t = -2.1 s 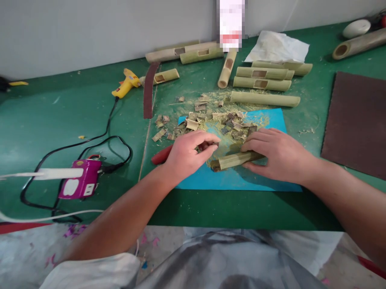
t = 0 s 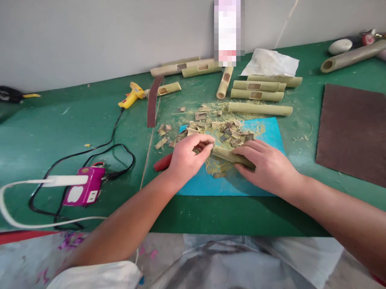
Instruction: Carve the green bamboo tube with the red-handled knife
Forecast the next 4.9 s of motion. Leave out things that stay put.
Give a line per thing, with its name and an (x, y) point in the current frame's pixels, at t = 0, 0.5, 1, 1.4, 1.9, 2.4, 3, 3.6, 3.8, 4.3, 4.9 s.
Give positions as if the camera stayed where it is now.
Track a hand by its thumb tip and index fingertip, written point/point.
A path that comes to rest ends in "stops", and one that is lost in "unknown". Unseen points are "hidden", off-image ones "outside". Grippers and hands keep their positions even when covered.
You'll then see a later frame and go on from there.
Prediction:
green bamboo tube with a rectangular cutout: (234, 157) (236, 156) (237, 159) (238, 160) stops
left hand: (211, 145)/(215, 140) (214, 149)/(216, 146) (214, 150)/(216, 150) (217, 156)/(219, 156) (217, 158)/(219, 158) (218, 162)/(220, 163) (217, 165)/(219, 165) (217, 163)/(217, 163) (217, 163)/(218, 165) (217, 162)/(215, 166) (218, 161)/(215, 166)
right hand: (237, 163)/(233, 155) (242, 159)/(233, 155) (244, 161)/(235, 156) (240, 164)/(237, 158) (239, 166)/(236, 155) (239, 167)/(238, 157) (237, 169)/(236, 159) (239, 165)/(237, 159) stops

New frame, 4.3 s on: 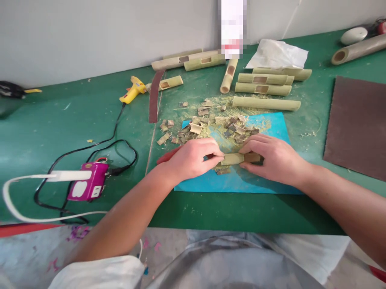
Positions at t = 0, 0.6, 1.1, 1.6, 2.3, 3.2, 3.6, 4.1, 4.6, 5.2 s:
green bamboo tube with a rectangular cutout: (241, 158) (241, 159) (240, 159) (244, 159) (239, 147) (238, 149) (237, 150) (237, 153) stops
left hand: (220, 158)/(218, 163) (221, 157)/(218, 163) (219, 157)/(216, 164) (220, 160)/(221, 160) (215, 140)/(216, 141) (213, 138)/(212, 137) (214, 138)/(214, 128) (213, 135)/(214, 135) (219, 144)/(219, 140) (219, 142)/(220, 144)
right hand: (242, 162)/(242, 157) (242, 163)/(242, 158) (241, 164)/(243, 157) (247, 163)/(246, 154) (249, 158)/(253, 156) (246, 159)/(251, 157) (245, 160)/(251, 158) (241, 162)/(246, 156) (242, 161)/(245, 158) (241, 163)/(246, 161)

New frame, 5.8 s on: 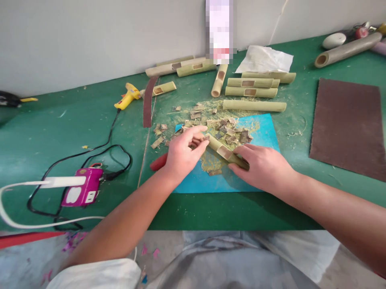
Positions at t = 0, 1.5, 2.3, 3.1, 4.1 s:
left hand: (207, 141)/(208, 132) (215, 145)/(216, 146) (208, 139)/(212, 138) (204, 139)/(207, 138) (214, 149)/(216, 150)
right hand: (233, 164)/(238, 160) (234, 163)/(238, 161) (235, 162)/(239, 161) (232, 159)/(231, 143) (231, 159)/(228, 151)

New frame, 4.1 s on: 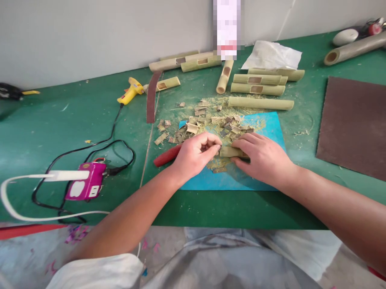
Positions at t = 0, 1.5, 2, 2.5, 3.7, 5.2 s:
left hand: (219, 146)/(221, 147) (223, 157)/(224, 160) (222, 157)/(223, 160) (222, 159)/(220, 164) (221, 158)/(220, 160) (226, 159)/(227, 161)
right hand: (235, 157)/(233, 149) (237, 161)/(236, 157) (235, 162)/(235, 158) (236, 162)/(235, 158) (237, 159)/(234, 153) (236, 162)/(237, 160)

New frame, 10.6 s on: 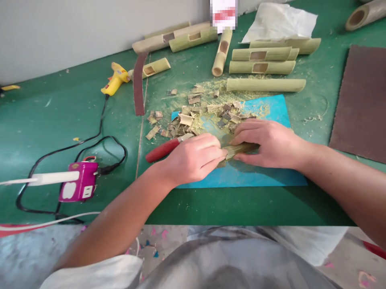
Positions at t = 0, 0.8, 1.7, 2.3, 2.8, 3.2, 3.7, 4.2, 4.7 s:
left hand: (224, 155)/(223, 159) (223, 149)/(227, 148) (221, 148)/(223, 145) (216, 141)/(215, 140) (217, 145)/(220, 147) (220, 149)/(223, 147) (220, 151)/(222, 153) (221, 147)/(221, 154) (221, 149)/(220, 155)

